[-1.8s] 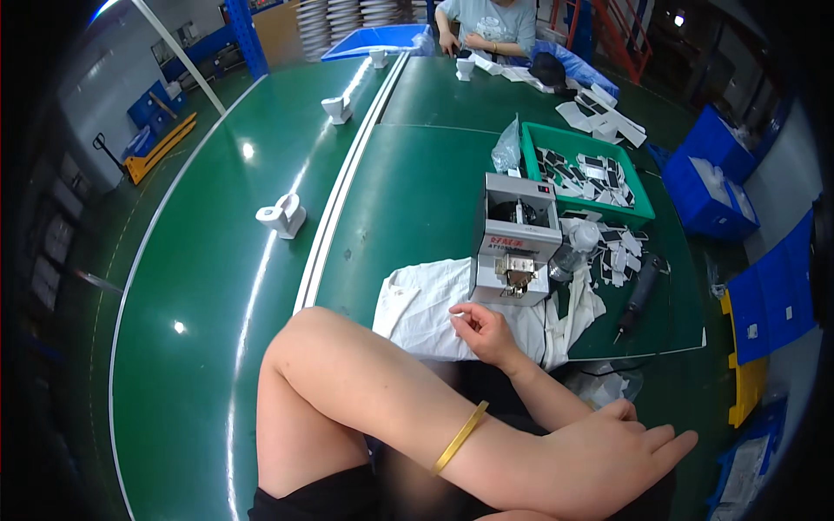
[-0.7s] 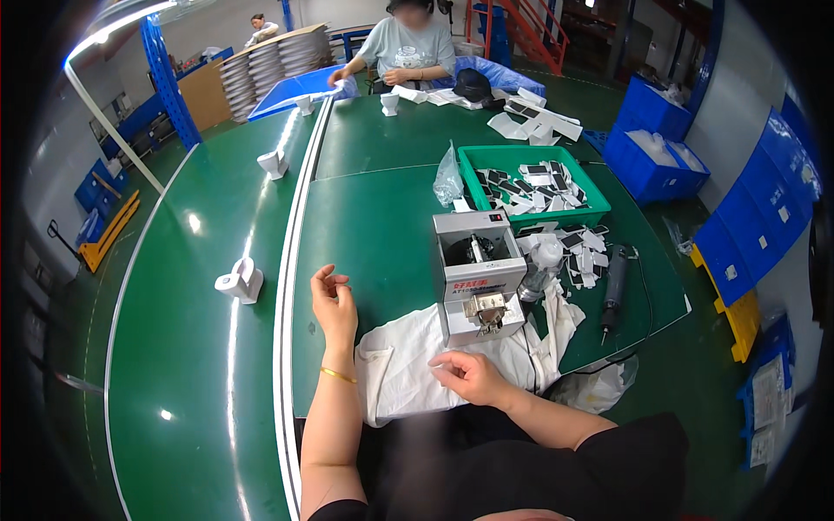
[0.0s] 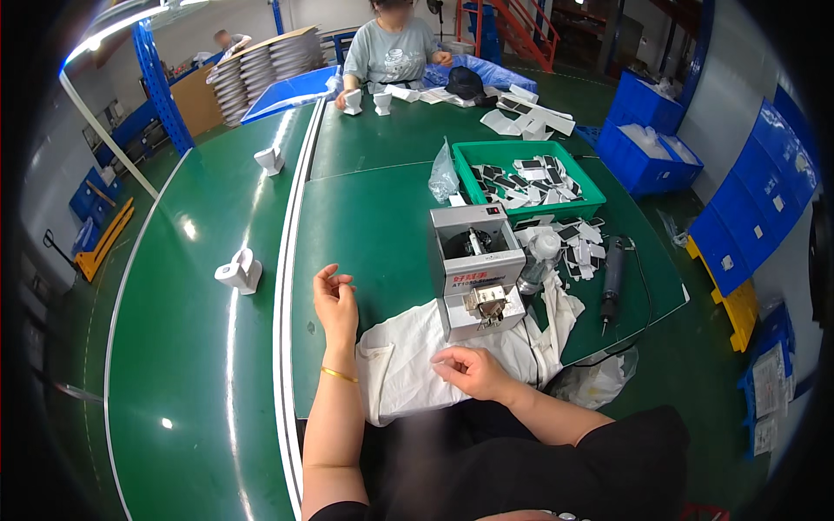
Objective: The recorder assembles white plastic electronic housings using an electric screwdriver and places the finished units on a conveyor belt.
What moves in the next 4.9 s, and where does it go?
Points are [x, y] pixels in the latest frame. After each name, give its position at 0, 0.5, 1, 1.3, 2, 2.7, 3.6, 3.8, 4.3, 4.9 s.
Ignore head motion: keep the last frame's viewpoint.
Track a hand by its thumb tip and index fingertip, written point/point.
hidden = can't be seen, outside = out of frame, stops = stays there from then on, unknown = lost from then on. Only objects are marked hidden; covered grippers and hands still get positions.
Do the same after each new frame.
left hand: [341, 284]/[336, 266] [342, 284]/[336, 267] [343, 286]/[337, 268] [344, 286]/[339, 268] [346, 287]/[342, 270] [346, 288]/[341, 270] [346, 288]/[343, 271] [349, 284]/[344, 268] [341, 289]/[335, 273] outside

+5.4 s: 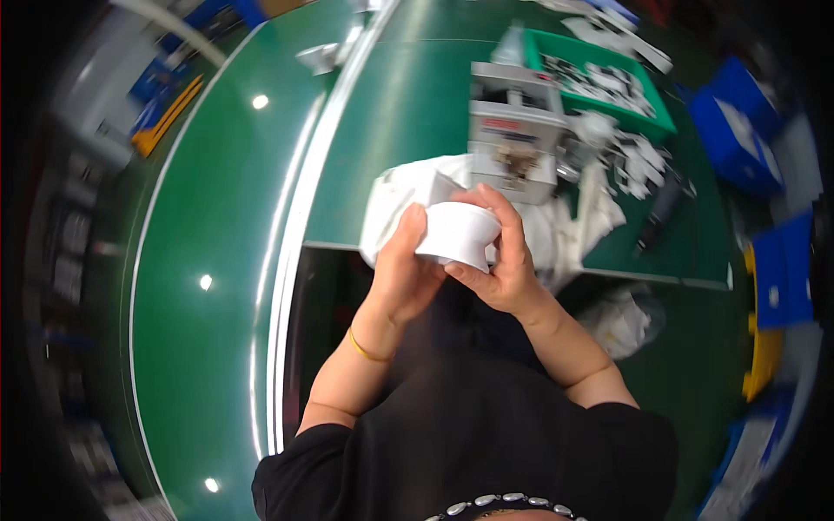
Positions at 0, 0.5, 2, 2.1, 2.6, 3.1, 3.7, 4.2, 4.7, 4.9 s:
white toilet-shaped plastic housing: [456, 232] [521, 270] [486, 247] [487, 247] [493, 267] [493, 260] [493, 246] stops
dark electric screwdriver: [662, 208] [662, 208] [662, 208] [662, 208] [662, 208] [662, 208] [671, 220] [616, 101] [588, 85] [590, 86]
small white battery cover: hidden hidden [495, 255] [497, 258] [498, 281] [498, 274] [496, 256] stops
left hand: [413, 206]/[443, 198] [512, 316]/[531, 242] [499, 290]/[477, 204] [499, 290]/[479, 204] [501, 305]/[479, 220] [500, 281]/[480, 216] [506, 293]/[485, 212] stops
right hand: [445, 273]/[480, 185] [537, 242]/[542, 220] [495, 247]/[492, 229] [498, 250]/[494, 231] [502, 266]/[503, 237] [504, 263]/[507, 234] [661, 206]/[673, 207] [597, 110]/[612, 67] [557, 102]/[576, 61] [558, 105]/[577, 58]

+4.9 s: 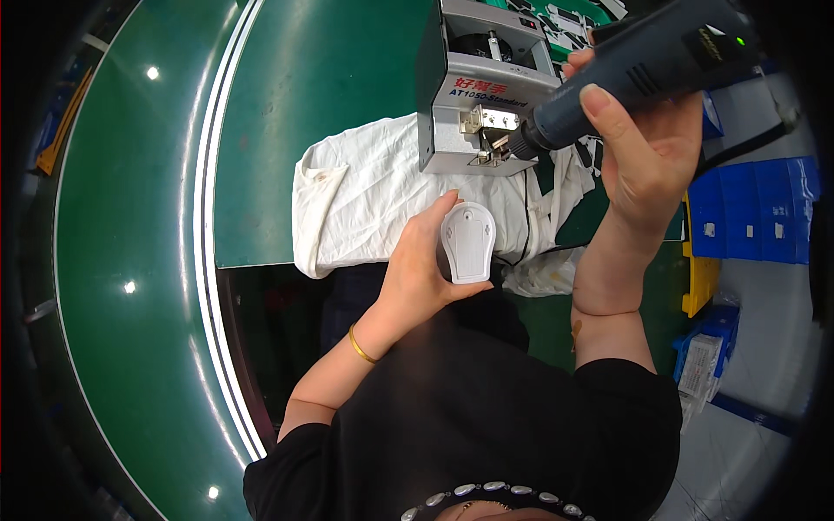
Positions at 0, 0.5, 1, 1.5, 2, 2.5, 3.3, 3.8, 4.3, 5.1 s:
white toilet-shaped plastic housing: [468, 241] [466, 242] [469, 241] [469, 243] [468, 242] [468, 244] [458, 232] [373, 206] [155, 159] [168, 98]
dark electric screwdriver: [639, 73] [620, 62] [646, 98] [640, 180] [632, 182] [620, 173] [645, 173] [621, 170] [638, 177] [638, 177]
left hand: [481, 282]/[451, 193] [481, 283]/[450, 195] [478, 282]/[487, 223] [479, 281]/[488, 224] [480, 280]/[486, 225] [480, 283]/[486, 227] [460, 281]/[493, 269] [340, 220]/[340, 184] [178, 167]/[164, 181] [145, 402]/[133, 414]
right hand: [601, 91]/[637, 35] [571, 61]/[610, 20] [582, 75]/[599, 29] [553, 163]/[582, 91] [534, 168]/[562, 108] [536, 165]/[556, 110] [631, 152]/[641, 152] [632, 146]/[641, 148] [580, 147]/[582, 134] [377, 249]/[376, 243]

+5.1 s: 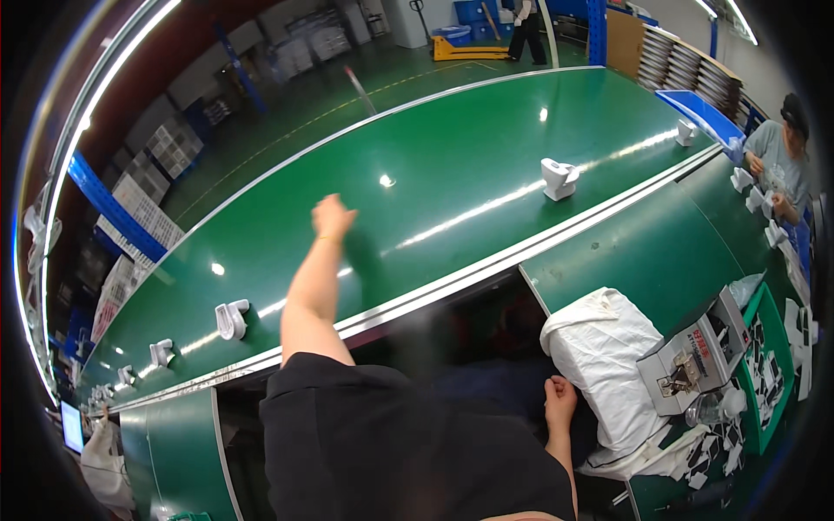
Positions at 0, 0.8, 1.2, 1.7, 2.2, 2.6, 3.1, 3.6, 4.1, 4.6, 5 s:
white toilet-shaped plastic housing: [232, 319] [237, 298] [241, 294] [302, 244] [570, 301] [601, 399] [633, 403] [611, 416] [606, 417] [604, 419] [598, 426]
small white battery cover: hidden hidden hidden hidden hidden hidden hidden [700, 477] [620, 425] [607, 422] [593, 431]
left hand: [351, 212]/[335, 198] [253, 294]/[228, 298] [259, 291]/[234, 296] [312, 247]/[288, 238] [553, 322]/[572, 259] [585, 414]/[645, 352] [594, 431]/[649, 362] [579, 439]/[630, 385] [580, 441]/[629, 389] [576, 443]/[623, 392] [597, 422]/[626, 379]
right hand: [548, 380]/[550, 378] [565, 366]/[556, 372] [562, 351]/[551, 357] [557, 358]/[546, 362] [568, 380]/[590, 362] [570, 445]/[610, 412] [625, 452]/[644, 447] [690, 484]/[707, 472] [622, 429]/[639, 409] [618, 420]/[644, 402] [603, 432]/[622, 413]

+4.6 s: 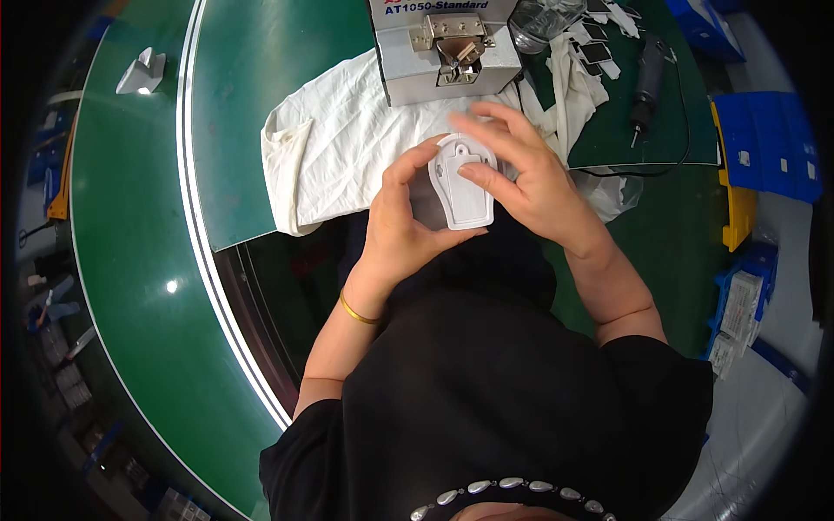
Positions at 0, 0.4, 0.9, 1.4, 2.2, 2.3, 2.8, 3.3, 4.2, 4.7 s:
white toilet-shaped plastic housing: [459, 182] [470, 202] [483, 193] [453, 177] stops
dark electric screwdriver: [648, 82] [648, 82] [648, 82] [643, 81] outside outside outside outside [576, 13] [680, 47]
small white battery cover: [467, 189] [470, 223] [475, 201] [449, 182] [454, 186] [454, 187] [460, 185] [463, 187] [467, 191] [462, 172]
left hand: [477, 229]/[428, 149] [458, 219]/[410, 138] [495, 238]/[435, 128] [469, 217]/[419, 127] unknown
right hand: [471, 167]/[464, 118] [479, 209]/[463, 154] [487, 177]/[469, 136] [632, 67]/[647, 70] unknown

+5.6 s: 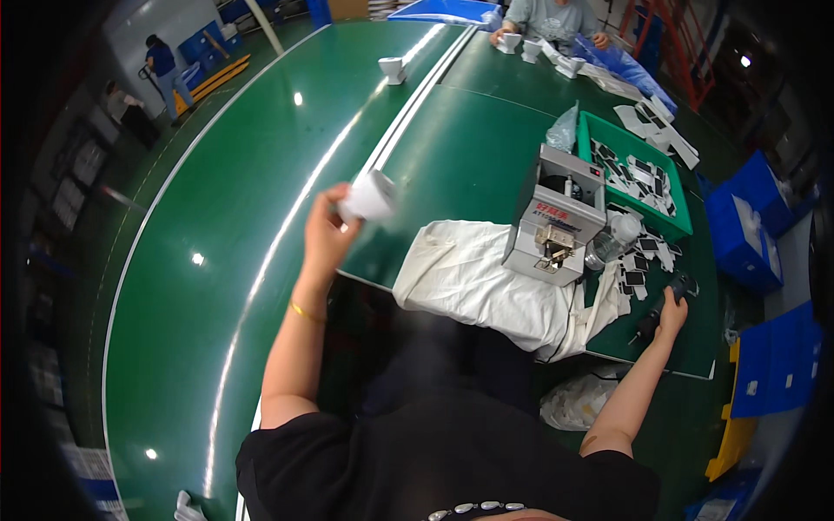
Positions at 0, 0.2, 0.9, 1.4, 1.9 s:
white toilet-shaped plastic housing: [369, 198] [296, 190] [309, 178] stops
white toilet-shaped plastic housing: [189, 508] [189, 508] [189, 508] [188, 500] [150, 408]
left hand: [362, 216]/[348, 197] [311, 201]/[293, 199] [174, 364]/[146, 366] [195, 488]/[198, 515] [163, 387]/[150, 400]
right hand: [668, 288]/[673, 292] [672, 289]/[675, 294] [490, 320]/[486, 305] [448, 332]/[440, 321] [540, 334]/[541, 321]

